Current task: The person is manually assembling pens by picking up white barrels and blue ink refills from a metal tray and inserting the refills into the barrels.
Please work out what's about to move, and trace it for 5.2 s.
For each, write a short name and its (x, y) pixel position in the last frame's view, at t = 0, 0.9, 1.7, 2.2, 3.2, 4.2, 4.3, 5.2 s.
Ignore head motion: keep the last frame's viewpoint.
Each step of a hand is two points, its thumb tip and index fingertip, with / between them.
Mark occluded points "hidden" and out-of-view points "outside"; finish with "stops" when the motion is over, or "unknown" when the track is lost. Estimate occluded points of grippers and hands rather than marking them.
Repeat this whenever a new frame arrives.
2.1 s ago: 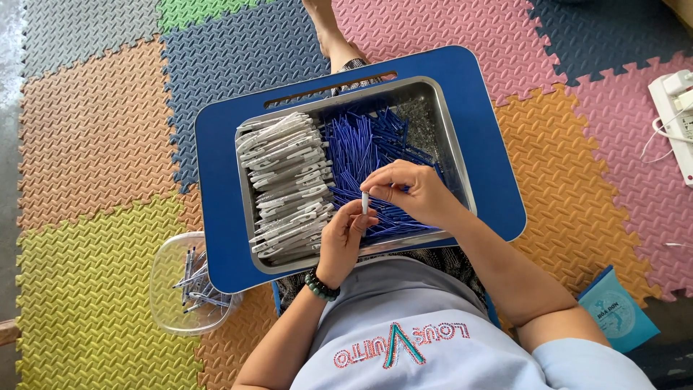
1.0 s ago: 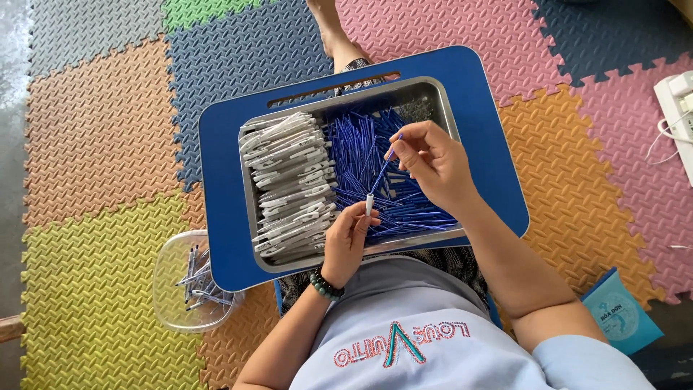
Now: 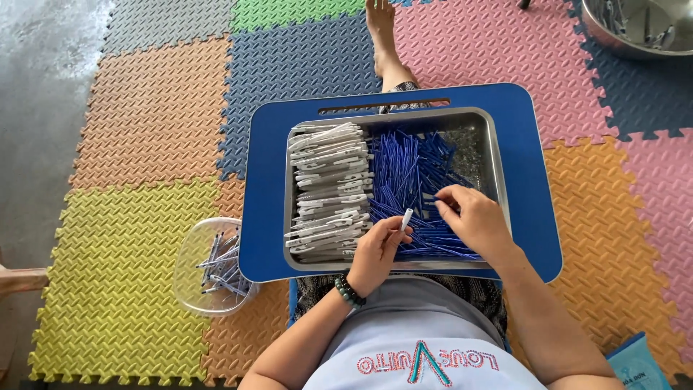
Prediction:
white pen barrel: (406, 221) (419, 233) (410, 217) (410, 217) (408, 211) (240, 190) (224, 188) hidden
blue pen push button: hidden (432, 226) (426, 199) (426, 197) hidden hidden hidden hidden
left hand: (399, 232)/(406, 218) (407, 239)/(417, 227) (398, 229)/(409, 216) (398, 231)/(409, 217) (390, 234)/(398, 224) (296, 210)/(303, 197) (234, 211)/(233, 202) (318, 199)/(320, 191)
right hand: (439, 206)/(439, 201) (435, 222)/(433, 224) (434, 191)/(428, 185) (436, 184)/(431, 179) (427, 185)/(422, 188) (454, 164)/(454, 146) (466, 159)/(466, 157) (446, 182)/(446, 180)

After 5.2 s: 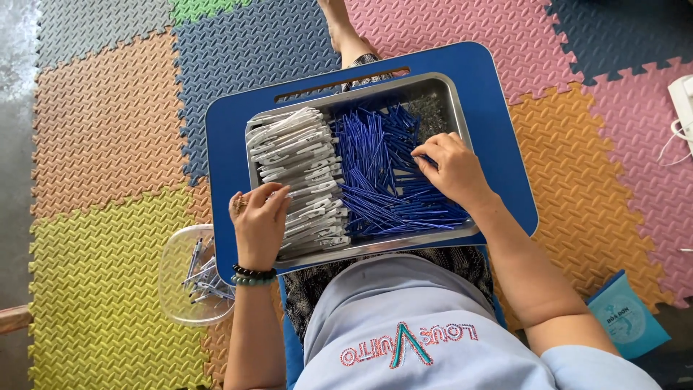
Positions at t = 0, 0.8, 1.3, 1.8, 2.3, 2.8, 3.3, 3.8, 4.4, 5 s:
white pen barrel: hidden (374, 187) (384, 191) stops
blue ink refill: hidden hidden hidden hidden hidden hidden (408, 130) (387, 164) hidden hidden
left hand: (289, 196)/(289, 188) (372, 212)/(372, 195) (377, 215)/(379, 197) stops
right hand: (417, 159)/(417, 158) (420, 149)/(415, 148) (418, 152)/(420, 152) (414, 148)/(421, 151) (397, 172)/(399, 169) (391, 164)/(388, 153) (409, 133)/(425, 83) (394, 155)/(389, 133) (428, 168)/(430, 167) (405, 175)/(398, 173)

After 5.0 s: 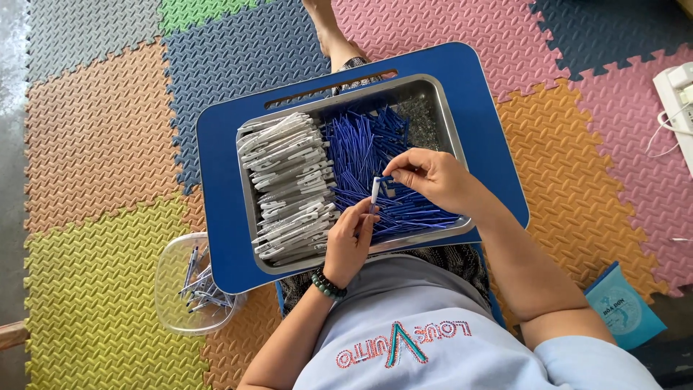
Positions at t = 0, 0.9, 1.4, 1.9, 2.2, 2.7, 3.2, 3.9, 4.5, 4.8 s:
white pen barrel: (375, 193) (378, 193) (375, 190) (376, 189) (375, 190) (376, 192) (366, 196) (169, 240) hidden hidden
left hand: (368, 217)/(370, 196) (369, 217)/(373, 195) (367, 216)/(370, 194) (368, 217)/(371, 197) (368, 218)/(371, 198) (368, 219)/(372, 199) (366, 215)/(368, 195) (183, 255)/(173, 247) (305, 222)/(306, 216) (302, 217)/(303, 210)
right hand: (396, 174)/(389, 173) (381, 161)/(384, 164) (379, 161)/(380, 160) (378, 162)/(382, 169) (378, 162)/(382, 171) (380, 168)/(385, 175) (384, 160)/(387, 161) (400, 177)/(403, 175) (398, 168)/(402, 166) (401, 160)/(396, 158)

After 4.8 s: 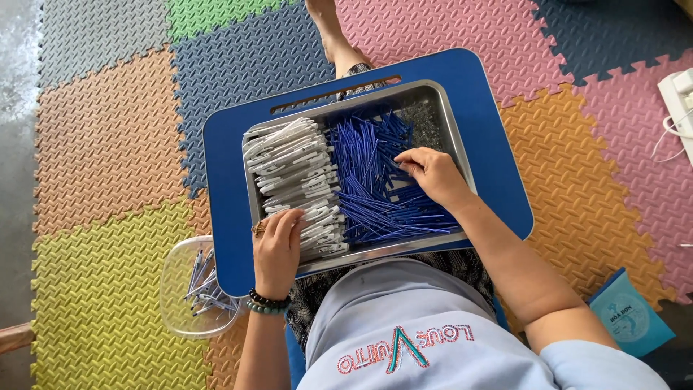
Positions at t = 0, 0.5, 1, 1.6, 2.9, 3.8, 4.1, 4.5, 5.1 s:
white pen barrel: hidden (362, 213) (369, 215) (357, 214) (369, 212) (368, 207) (365, 206) (370, 208) (376, 208)
left hand: (303, 220)/(304, 213) (360, 218)/(360, 206) (366, 223)/(366, 212) (356, 218)/(354, 206) (371, 220)/(367, 198) (370, 219)/(365, 193) (368, 217)/(363, 193) (370, 219)/(369, 196) (373, 219)/(374, 195)
right hand: (401, 164)/(397, 162) (368, 211)/(370, 204) (376, 204)/(376, 196) (383, 161)/(382, 161) (373, 185)/(370, 181) (403, 191)/(409, 182) (400, 196)/(407, 188) (384, 184)/(376, 166) (383, 190)/(380, 181)

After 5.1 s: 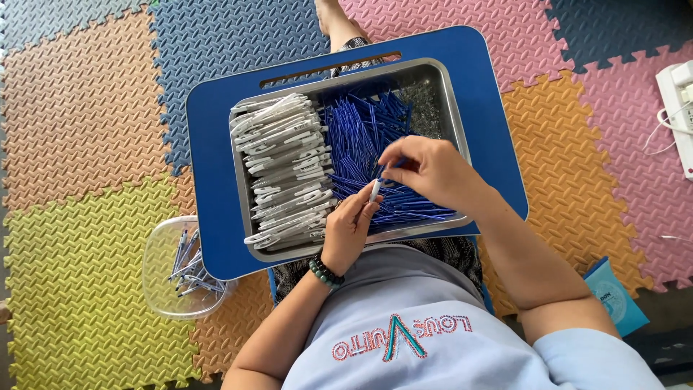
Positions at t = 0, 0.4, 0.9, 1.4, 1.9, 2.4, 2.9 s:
left hand: (371, 203)/(374, 178) (369, 202)/(371, 180) (368, 202)/(371, 183) (369, 202)/(373, 188) (371, 204)/(375, 191) stops
right hand: (385, 173)/(382, 164) (378, 161)/(376, 151) (378, 166)/(374, 163) (384, 151)/(384, 158) (384, 153)/(388, 165) (387, 153)/(396, 173) (383, 151)/(400, 174)

